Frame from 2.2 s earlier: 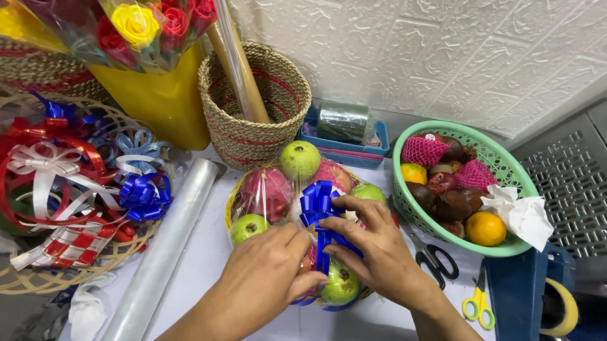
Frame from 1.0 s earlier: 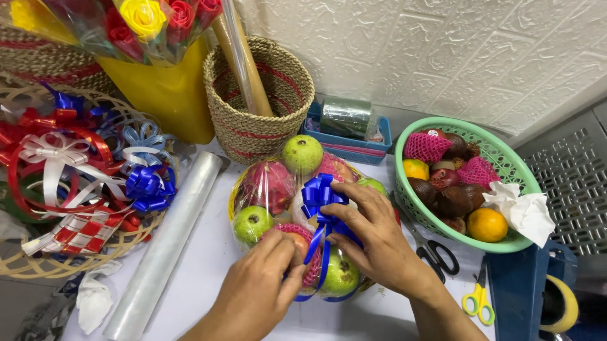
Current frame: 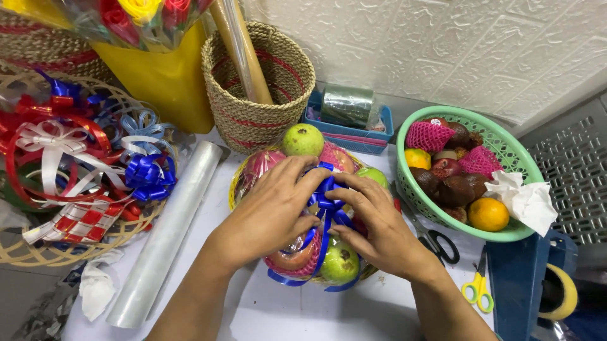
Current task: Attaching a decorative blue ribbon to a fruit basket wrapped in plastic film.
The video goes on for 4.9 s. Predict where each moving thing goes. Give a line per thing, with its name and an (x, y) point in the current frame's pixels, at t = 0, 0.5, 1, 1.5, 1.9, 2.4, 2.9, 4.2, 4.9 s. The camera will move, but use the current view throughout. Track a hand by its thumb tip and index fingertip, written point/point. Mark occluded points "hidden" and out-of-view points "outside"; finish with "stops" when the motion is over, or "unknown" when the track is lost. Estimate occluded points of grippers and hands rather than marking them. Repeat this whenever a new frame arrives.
left hand: (314, 220)/(328, 176) (315, 222)/(341, 172) (315, 223)/(339, 176) (314, 224)/(337, 172) (314, 226)/(335, 171) (316, 224)/(321, 153) (314, 224)/(296, 146) (312, 222)/(306, 149) (315, 226)/(317, 148)
right hand: (331, 229)/(328, 195) (352, 227)/(339, 209) (359, 226)/(348, 209) (349, 228)/(334, 205) (341, 214)/(336, 182) (336, 218)/(344, 164) (393, 201)/(413, 147) (293, 276)/(293, 253) (297, 278)/(295, 258)

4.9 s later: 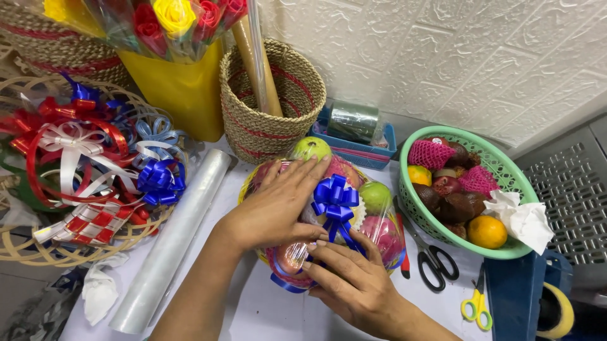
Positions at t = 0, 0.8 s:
right hand: (309, 285)/(308, 266) (391, 258)/(393, 232)

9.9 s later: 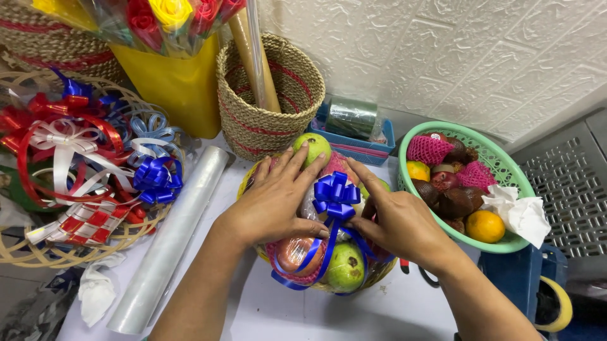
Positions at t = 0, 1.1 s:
right hand: (354, 225)/(348, 159) (358, 219)/(363, 170)

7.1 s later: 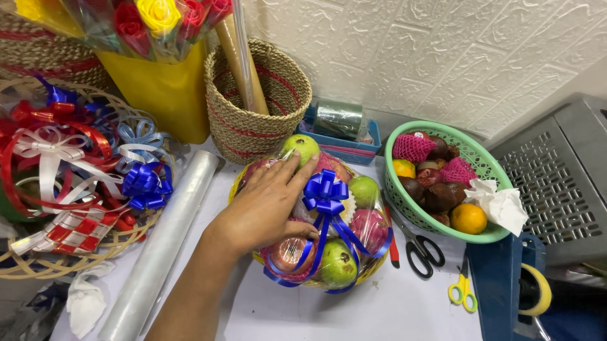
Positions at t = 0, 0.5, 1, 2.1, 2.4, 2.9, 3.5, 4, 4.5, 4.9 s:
left hand: (313, 236)/(316, 154) (314, 238)/(315, 156) (319, 241)/(317, 158) (311, 241)/(322, 182) (306, 223)/(306, 217) (310, 219)/(301, 226) (305, 239)/(301, 235) (304, 231)/(297, 229) (307, 226)/(294, 231) (310, 224)/(302, 231)

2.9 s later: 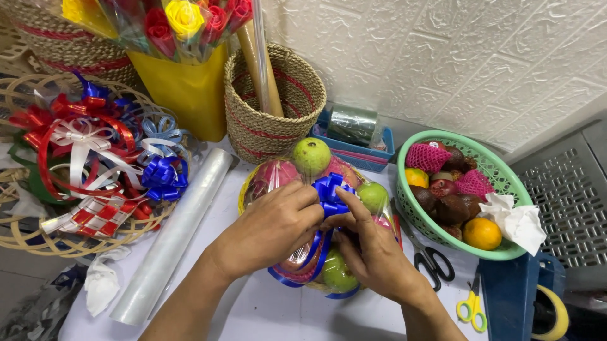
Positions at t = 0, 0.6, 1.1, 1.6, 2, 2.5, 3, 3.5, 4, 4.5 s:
left hand: (316, 220)/(307, 226) (309, 239)/(306, 235) (309, 232)/(302, 229) (312, 227)/(300, 231) (316, 225)/(307, 231) (313, 224)/(304, 230) (316, 224)/(305, 227) (316, 225)/(308, 225) (311, 215)/(295, 227) (319, 225)/(295, 193)
right hand: (338, 237)/(338, 191) (335, 241)/(332, 197) (339, 248)/(326, 218) (337, 272)/(313, 254) (337, 274)/(313, 256) (334, 274)/(313, 255) (349, 262)/(328, 249) (346, 252)/(333, 251) (345, 251)/(325, 242) (344, 253)/(326, 247)

